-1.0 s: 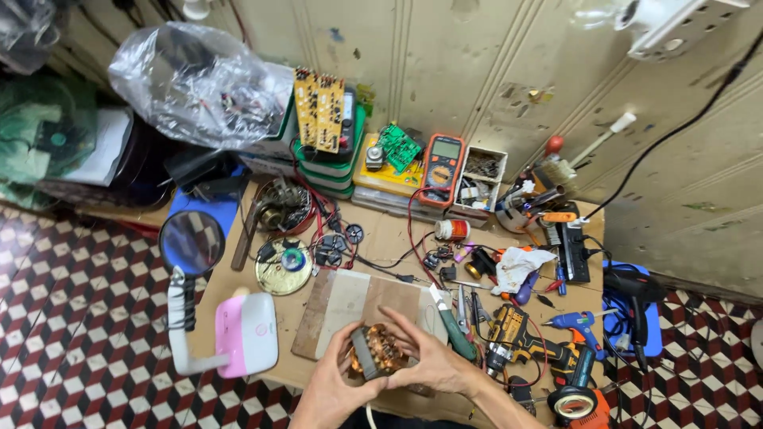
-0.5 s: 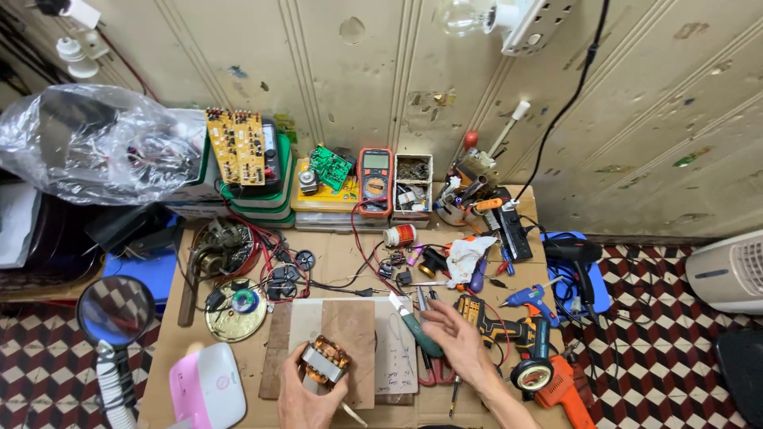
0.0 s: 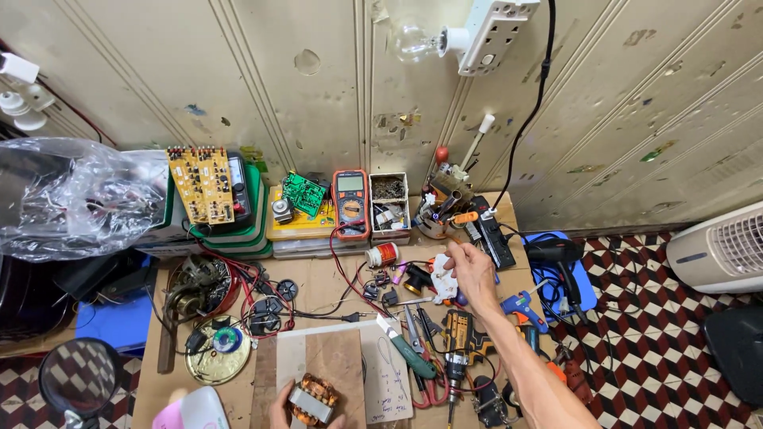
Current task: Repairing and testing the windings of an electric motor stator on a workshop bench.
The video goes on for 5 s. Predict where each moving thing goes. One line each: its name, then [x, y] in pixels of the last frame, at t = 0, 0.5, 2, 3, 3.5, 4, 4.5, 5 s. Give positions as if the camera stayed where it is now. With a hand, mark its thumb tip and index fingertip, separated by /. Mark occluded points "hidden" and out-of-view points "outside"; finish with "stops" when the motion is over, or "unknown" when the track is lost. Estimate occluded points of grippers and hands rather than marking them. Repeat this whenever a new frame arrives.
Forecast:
grey-brown sharpening stone: [452, 187] [452, 187] [452, 187] [535, 189] [551, 176] [524, 177] [542, 170] hidden
left hand: [326, 407]/[291, 379] [338, 326]/[339, 301] [469, 196]/[461, 187] [451, 187]/[447, 172] [462, 193]/[460, 185] [461, 202]/[463, 198] [453, 199]/[454, 179] [457, 196]/[456, 178]
right hand: [452, 248]/[448, 251] [453, 217]/[460, 195] [506, 209]/[507, 198] [534, 195]/[539, 191] [545, 186]/[554, 179] [524, 187]/[530, 178] [535, 180]/[544, 175] [503, 154]/[498, 147]

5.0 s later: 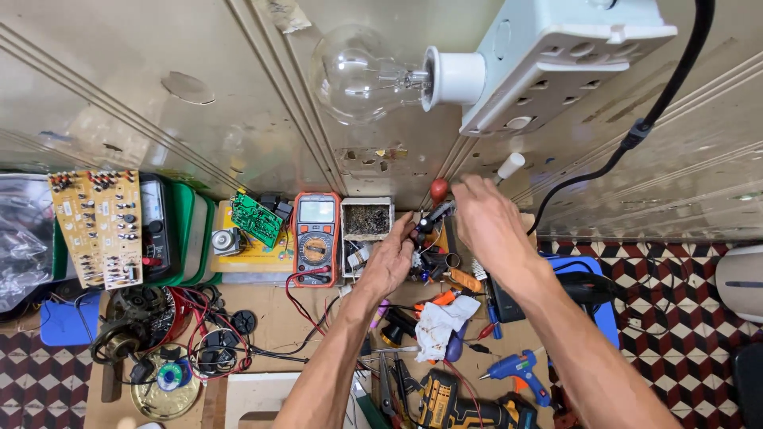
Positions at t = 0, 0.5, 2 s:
left hand: [406, 243]/[410, 213] [312, 323]/[304, 279] outside
right hand: [461, 208]/[456, 196] [460, 200]/[459, 200] outside

